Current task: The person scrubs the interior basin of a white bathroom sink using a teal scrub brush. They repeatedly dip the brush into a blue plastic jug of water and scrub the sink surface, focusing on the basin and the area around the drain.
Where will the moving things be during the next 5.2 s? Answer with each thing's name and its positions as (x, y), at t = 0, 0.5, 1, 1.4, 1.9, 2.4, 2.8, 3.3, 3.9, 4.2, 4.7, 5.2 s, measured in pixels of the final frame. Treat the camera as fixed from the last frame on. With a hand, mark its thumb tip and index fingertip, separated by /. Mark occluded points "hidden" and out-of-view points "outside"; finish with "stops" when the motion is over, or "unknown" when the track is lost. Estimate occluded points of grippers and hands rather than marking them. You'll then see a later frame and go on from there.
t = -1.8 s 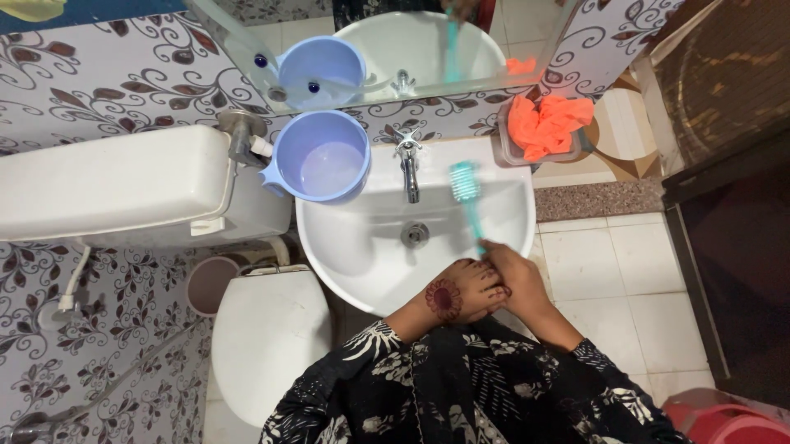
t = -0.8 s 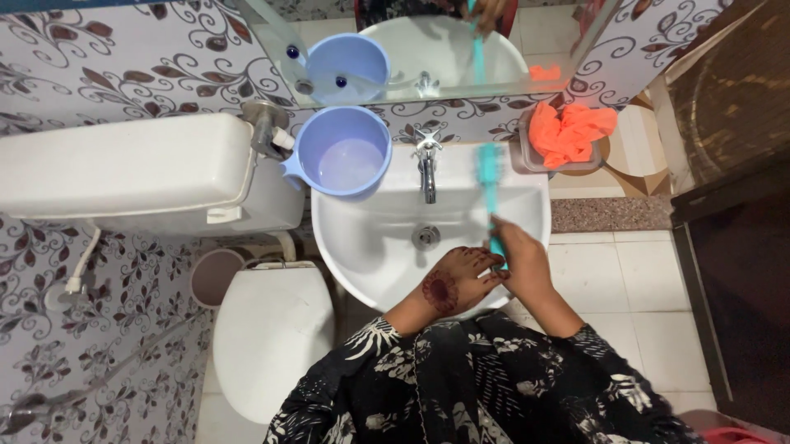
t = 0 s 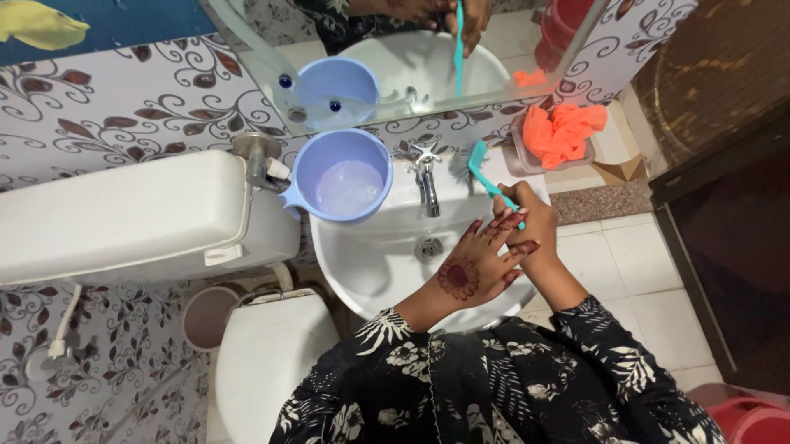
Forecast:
teal scrub brush: (491, 187) (477, 196) (511, 190) (513, 188) (526, 183) (548, 193) (551, 190) (502, 185) (524, 191) (517, 188) (488, 168) (484, 172)
left hand: (516, 276)/(533, 246) (515, 278)/(539, 252) (515, 280)/(539, 252) (509, 285)/(535, 261) (516, 278)/(544, 251) (543, 269)/(575, 257) (551, 267)/(570, 247) (529, 259)/(529, 251) (535, 271)/(539, 257) (521, 262)/(524, 252) (478, 227)/(483, 205) (470, 194)/(465, 175)
right hand: (495, 199)/(509, 199) (488, 213)/(486, 195) (520, 226)/(508, 200) (515, 236)/(505, 214) (524, 234)/(519, 200) (554, 225)/(546, 203) (558, 223)/(549, 200) (513, 230)/(504, 203) (532, 237)/(520, 203) (513, 226)/(511, 197) (463, 200)/(469, 165) (470, 216)/(487, 172)

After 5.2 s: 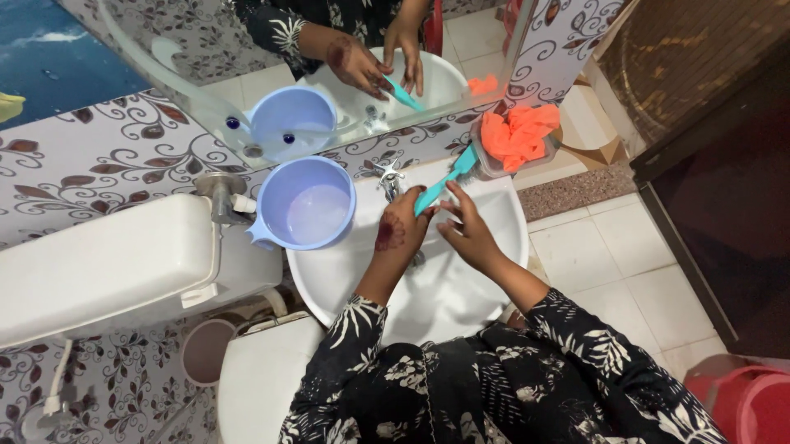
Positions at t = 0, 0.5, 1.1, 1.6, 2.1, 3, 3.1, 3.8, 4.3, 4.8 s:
teal scrub brush: (443, 184) (444, 165) (468, 168) (432, 165) (429, 181) (445, 182) (423, 182) (452, 184) (477, 195) (473, 199)
left hand: (433, 207)/(426, 189) (438, 176)/(444, 168) (456, 183)/(463, 171) (435, 191)/(441, 188) (425, 201)/(424, 192) (441, 196)/(438, 180) (418, 199)/(411, 191) (445, 204)/(444, 188) (466, 218)/(466, 200) (456, 224)/(461, 206)
right hand: (439, 227)/(449, 183) (501, 251)/(506, 227) (506, 260)/(509, 240) (494, 269)/(497, 246) (481, 262)/(476, 242) (483, 264)/(478, 247) (482, 264)/(477, 247) (486, 263)/(481, 247) stops

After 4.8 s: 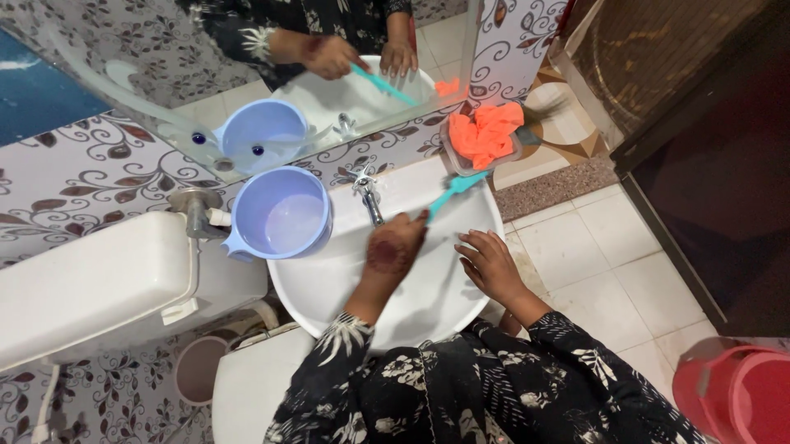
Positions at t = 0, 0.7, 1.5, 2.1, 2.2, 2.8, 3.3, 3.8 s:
teal scrub brush: (441, 201) (409, 216) (436, 231) (457, 233) (422, 241) (461, 228) (466, 226) (469, 226)
left hand: (426, 228)/(429, 210) (408, 261)/(397, 225) (460, 298)/(453, 280) (466, 317)/(481, 275) (461, 317)/(490, 285) (485, 333)/(510, 295) (488, 338)/(514, 294) (494, 333)/(520, 293)
right hand: (464, 263)/(458, 247) (420, 270)/(424, 239) (458, 244)/(442, 240) (473, 282)/(465, 245) (445, 285)/(431, 255) (468, 277)/(466, 245) (474, 272)/(476, 240) (471, 271)/(471, 241)

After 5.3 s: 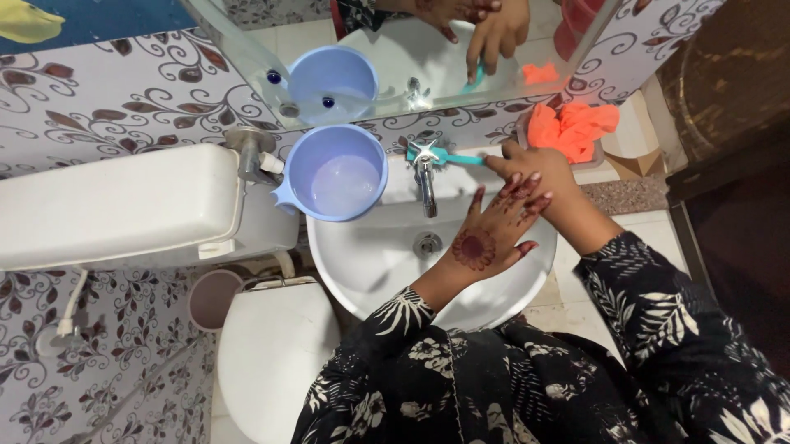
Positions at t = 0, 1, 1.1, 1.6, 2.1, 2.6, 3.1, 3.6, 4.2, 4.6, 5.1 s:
teal scrub brush: (464, 159) (438, 155) (436, 160) (503, 189) (474, 209) (456, 222) (452, 231) (451, 207) (456, 237) (468, 249) (487, 192)
left hand: (533, 247)/(549, 195) (527, 222)/(537, 167) (527, 229)/(539, 175) (573, 270)/(613, 245) (532, 291)/(571, 280) (499, 297)/(528, 270) (469, 278)/(476, 268) (456, 254)/(456, 239) (460, 263)/(462, 249) (478, 279)/(478, 268) (480, 242)/(494, 216)
right hand: (502, 176)/(486, 160) (482, 170)/(470, 152) (474, 174)/(462, 156) (539, 222)/(533, 205) (506, 246)/(500, 227) (490, 270)/(481, 242) (486, 271)/(467, 245) (454, 268)/(449, 241) (462, 268)/(463, 244) (473, 289)/(478, 270) (485, 261)/(485, 245)

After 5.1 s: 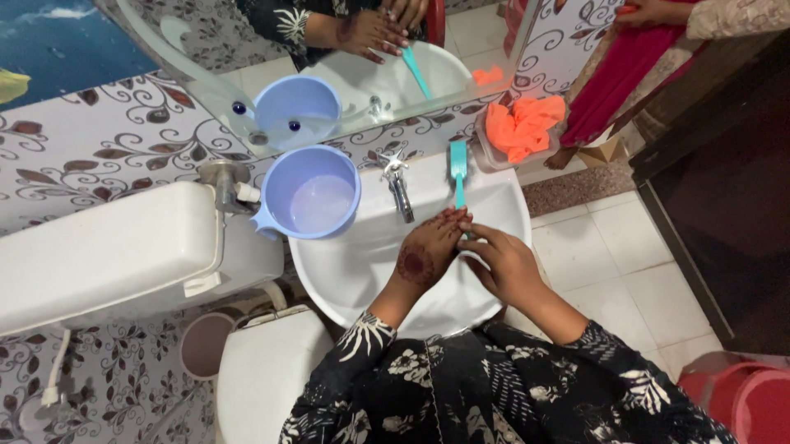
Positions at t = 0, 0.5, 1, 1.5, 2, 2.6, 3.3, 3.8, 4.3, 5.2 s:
teal scrub brush: (459, 194) (474, 200) (477, 185) (494, 208) (510, 201) (513, 225) (507, 211) (495, 219) (509, 211) (479, 229)
left hand: (460, 242)/(469, 215) (471, 248)/(478, 230) (476, 232)/(484, 213) (492, 254)/(500, 235) (501, 248)/(514, 221) (508, 284)/(521, 259) (378, 282)/(377, 269) (391, 284)/(392, 271) (419, 280)/(421, 266) (513, 290)/(534, 252)
right hand: (467, 260)/(464, 244) (475, 260)/(478, 250) (482, 249)/(484, 235) (499, 261)/(503, 253) (507, 259)/(512, 246) (523, 246)/(511, 238) (554, 222)/(525, 210) (532, 227)/(514, 217) (530, 220)/(534, 223) (510, 250)/(504, 239)

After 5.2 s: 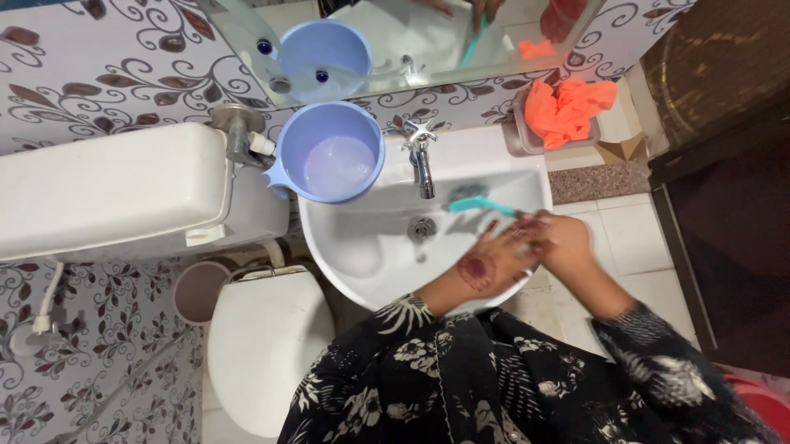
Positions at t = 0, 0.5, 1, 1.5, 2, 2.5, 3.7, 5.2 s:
teal scrub brush: (496, 207) (505, 211) (496, 208) (484, 210) (457, 224) (438, 242) (445, 260) (432, 211)
left hand: (526, 275)/(557, 240) (536, 277)/(566, 244) (533, 277)/(563, 245) (518, 288)/(545, 255) (491, 288)/(500, 242) (464, 270)/(461, 238) (461, 273)/(456, 250) (348, 238)/(333, 222)
right hand: (526, 233)/(521, 221) (526, 237)/(523, 222) (526, 237)/(517, 218) (514, 241)/(506, 222) (491, 240)/(484, 227) (460, 261)/(464, 228) (463, 278)/(455, 263) (463, 223)/(453, 214)

